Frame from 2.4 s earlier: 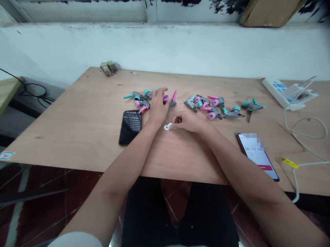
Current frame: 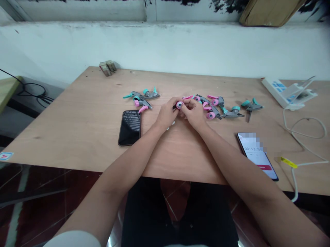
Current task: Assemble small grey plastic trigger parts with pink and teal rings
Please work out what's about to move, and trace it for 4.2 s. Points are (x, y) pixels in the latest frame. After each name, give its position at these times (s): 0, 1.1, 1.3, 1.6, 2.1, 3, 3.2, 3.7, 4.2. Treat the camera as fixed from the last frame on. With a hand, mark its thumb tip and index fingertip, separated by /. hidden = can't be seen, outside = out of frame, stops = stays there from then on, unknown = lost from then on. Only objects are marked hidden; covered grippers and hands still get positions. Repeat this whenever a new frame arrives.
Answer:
grey trigger part with pink ring: (181, 104) (184, 96) stops
grey trigger part with pink ring: (142, 105) (142, 105) (155, 104) (164, 104) (156, 90) (175, 103) stops
small white washer: hidden (169, 123) (171, 123) (171, 112) (172, 112) (179, 102) (177, 103) (179, 101) hidden
left hand: (178, 108)/(184, 102) (166, 103)/(167, 95) (166, 102)/(165, 93) (165, 103)/(165, 97) (156, 89)/(156, 89) (175, 99)/(176, 100) (174, 98)/(174, 99) (178, 100)/(178, 98) (178, 99)/(174, 97)
right hand: (179, 103)/(180, 104) (167, 129)/(168, 125) (167, 125)/(172, 124) (171, 113)/(176, 117) (174, 107)/(174, 111) (179, 102)/(179, 105) (180, 102)/(177, 106) (180, 102)/(181, 102) (180, 103)/(179, 103)

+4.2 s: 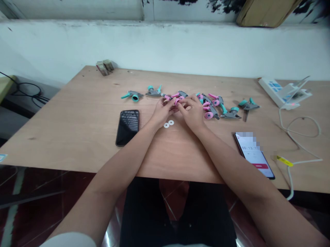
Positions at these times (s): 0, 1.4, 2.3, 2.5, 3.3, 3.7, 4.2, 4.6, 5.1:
grey trigger part with pink ring: (175, 102) (194, 105) stops
grey trigger part with teal ring: (153, 92) (153, 92) (159, 98) (168, 102) (166, 110) (168, 109) (171, 105) stops
small white washer: (171, 123) (170, 122) (176, 106) (177, 103) (170, 111) (172, 111) (174, 106) (174, 107) hidden
left hand: (176, 99)/(172, 97) (143, 99)/(142, 95) (161, 101)/(163, 99) (164, 100)/(165, 98) (163, 107)/(165, 111) (164, 108)/(166, 111) (168, 110)/(170, 100) (171, 111)/(171, 102) (172, 110)/(169, 99)
right hand: (178, 103)/(177, 103) (170, 122)/(171, 116) (176, 104)/(177, 110) (178, 101)/(177, 105) (169, 111)/(166, 110) (169, 113)/(166, 109) (173, 106)/(170, 103) (174, 110)/(170, 103) (177, 108)/(170, 103)

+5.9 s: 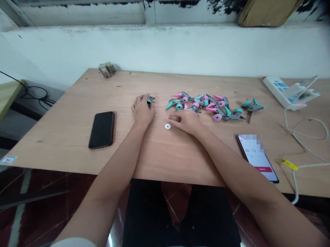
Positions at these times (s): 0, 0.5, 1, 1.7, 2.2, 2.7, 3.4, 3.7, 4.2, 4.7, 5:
grey trigger part with teal ring: (148, 100) (152, 103) (157, 101) (176, 109) (175, 110) (175, 110) (175, 111) (175, 110) (176, 107) (178, 111) (179, 110)
small white washer: (168, 126) (168, 126) (168, 119) (175, 106) (175, 107) (175, 106) (175, 107) (175, 106) (174, 104) (174, 110) (175, 110)
left hand: (152, 106)/(152, 96) (156, 105)/(158, 102) (158, 99)/(159, 94) (176, 108)/(176, 103) (174, 111)/(177, 104) (173, 110)/(176, 104) (174, 111)/(177, 105) (174, 110)/(177, 104) (174, 106)/(173, 102) (176, 111)/(173, 107) (177, 112)/(174, 107)
right hand: (169, 121)/(170, 119) (165, 129)/(168, 123) (165, 120)/(170, 122) (175, 106)/(181, 109) (175, 109)/(176, 105) (177, 109)/(174, 106) (177, 110)/(176, 109) (177, 109)/(176, 107) (180, 105)/(175, 99) (180, 104)/(176, 106) (180, 103)/(177, 108)

